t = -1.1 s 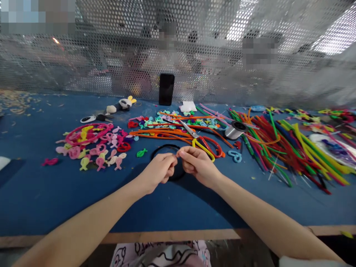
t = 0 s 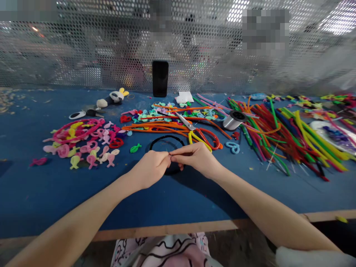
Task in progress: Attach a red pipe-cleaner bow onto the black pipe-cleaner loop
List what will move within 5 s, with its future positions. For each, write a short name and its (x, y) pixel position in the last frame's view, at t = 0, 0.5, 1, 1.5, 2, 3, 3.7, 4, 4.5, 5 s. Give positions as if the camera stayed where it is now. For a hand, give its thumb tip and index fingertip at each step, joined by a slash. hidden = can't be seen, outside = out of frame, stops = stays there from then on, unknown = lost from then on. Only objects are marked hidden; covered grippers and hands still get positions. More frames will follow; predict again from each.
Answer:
black pipe-cleaner loop: (167, 154) (168, 156) (170, 157) (171, 158) (175, 156) (172, 163) stops
left hand: (170, 156)/(166, 169) (169, 157)/(168, 168) (168, 161)/(166, 168) (159, 147)/(167, 147) (177, 158)/(179, 150) (177, 156)/(177, 157) (186, 175)/(176, 142) (186, 175)/(175, 141) (186, 175)/(176, 142) (180, 170)/(172, 132)
right hand: (172, 159)/(168, 155) (174, 160)/(166, 156) (174, 161)/(169, 163) (176, 157)/(174, 159) (179, 151)/(178, 152) (181, 141)/(182, 142) (174, 135)/(177, 136) (171, 136)/(173, 137) (167, 134)/(169, 135) (174, 129)/(176, 130)

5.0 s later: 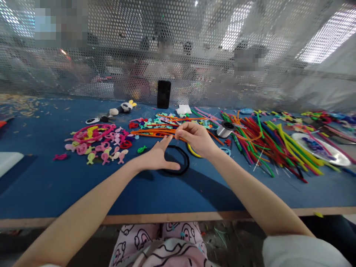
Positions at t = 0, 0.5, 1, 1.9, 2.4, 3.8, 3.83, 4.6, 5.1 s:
black pipe-cleaner loop: (174, 160) (170, 161) (170, 161) (171, 160) (171, 160) (171, 160) (171, 160) (163, 159) (163, 159)
left hand: (180, 166)/(174, 137) (183, 165)/(179, 144) (184, 174)/(181, 143) (181, 173)/(179, 141) (183, 162)/(180, 151) (185, 168)/(182, 148) (185, 168)/(182, 147) (171, 141)/(169, 141) (166, 136)/(162, 136)
right hand: (177, 131)/(178, 133) (168, 138)/(171, 138) (169, 133)/(171, 136) (173, 129)/(176, 132) (169, 133)/(172, 137) (170, 129)/(177, 134) (170, 129)/(177, 134) (169, 124)/(172, 127) (169, 121)/(172, 121)

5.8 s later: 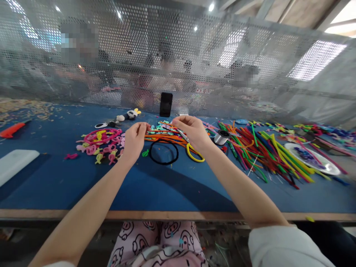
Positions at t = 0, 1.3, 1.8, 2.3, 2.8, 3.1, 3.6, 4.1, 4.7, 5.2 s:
black pipe-cleaner loop: (164, 152) (182, 161) (180, 159) (180, 160) (179, 160) (179, 160) (165, 163) (157, 160) (151, 156) (151, 162)
scissors with yellow and red handles: (191, 145) (191, 145) (191, 145) (191, 145) (191, 145) (191, 145) (191, 142) (199, 144) stops
left hand: (145, 124)/(150, 129) (173, 150)/(170, 154) (177, 149)/(177, 161) (179, 150)/(177, 155) (180, 157)/(184, 159) (182, 160)/(181, 163) (167, 138)/(165, 142) (156, 135)/(155, 137) (170, 155)/(169, 160) (167, 151)/(166, 156)
right hand: (172, 121)/(173, 123) (187, 156)/(187, 156) (186, 166)/(184, 166) (183, 170)/(177, 172) (183, 160)/(183, 160) (183, 156)/(184, 155) (186, 149)/(189, 154) (199, 152)/(200, 147) (185, 149)/(182, 146) (160, 137)/(157, 138)

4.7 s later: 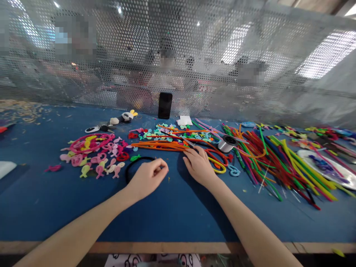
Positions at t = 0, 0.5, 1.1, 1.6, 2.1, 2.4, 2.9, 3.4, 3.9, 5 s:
black pipe-cleaner loop: (142, 173) (144, 180) (143, 182) (145, 188) (149, 186) (152, 187) (161, 184) (162, 184) (160, 177) (156, 184)
red pipe-cleaner bow: (123, 156) (123, 156) (120, 155) (160, 144) (179, 164) (172, 169) (176, 166) (177, 168) (177, 166) (176, 162)
left hand: (167, 169)/(165, 174) (163, 163)/(162, 169) (172, 189)/(172, 192) (162, 161)/(161, 166) (162, 157)/(161, 159) (170, 164)/(171, 166) (169, 164)/(174, 163) (173, 169)/(171, 167) (162, 158)/(161, 158) (166, 159)/(163, 158)
right hand: (185, 158)/(182, 153) (156, 144)/(153, 145) (124, 151)/(125, 149) (154, 145)/(155, 140) (176, 166)/(174, 163) (165, 174)/(162, 170) (176, 162)/(175, 162) (178, 161)/(175, 160) (178, 161)/(176, 162) (178, 163)/(181, 158)

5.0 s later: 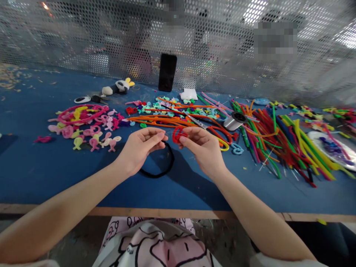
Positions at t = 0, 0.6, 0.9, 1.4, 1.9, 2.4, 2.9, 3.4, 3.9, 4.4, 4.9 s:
red pipe-cleaner bow: (178, 136) (172, 137) (176, 141) (176, 142) (177, 145) (176, 145) (176, 143) (172, 142) (172, 141) (181, 136) (172, 140)
left hand: (166, 133)/(163, 132) (172, 143)/(171, 139) (174, 148)/(172, 142) (172, 145)/(170, 139) (174, 147)/(173, 142) (174, 149)/(172, 143) (173, 145)/(170, 140) (166, 142)/(166, 139) (168, 143)/(167, 141) (166, 134)/(162, 123) (173, 147)/(170, 140)
right hand: (180, 138)/(183, 133) (176, 145)/(172, 139) (177, 146)/(172, 145) (178, 148)/(178, 142) (176, 149)/(180, 135) (173, 151)/(180, 138) (177, 145)/(180, 135) (176, 143)/(175, 136) (172, 147)/(174, 136) (183, 137)/(183, 135) (173, 148)/(172, 140)

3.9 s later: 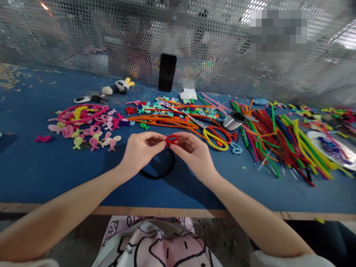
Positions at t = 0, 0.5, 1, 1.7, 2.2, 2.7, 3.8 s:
red pipe-cleaner bow: (172, 140) (181, 136) (171, 140) (175, 143) (174, 142) (173, 144) (173, 145)
left hand: (168, 143)/(167, 140) (165, 133)/(162, 123) (173, 146)/(170, 139) (169, 144)/(168, 137) (173, 147)/(173, 143) (171, 145)/(172, 145) (174, 145)/(171, 146)
right hand: (172, 147)/(173, 136) (182, 136)/(183, 134) (173, 147)/(172, 140) (176, 141)/(174, 143) stops

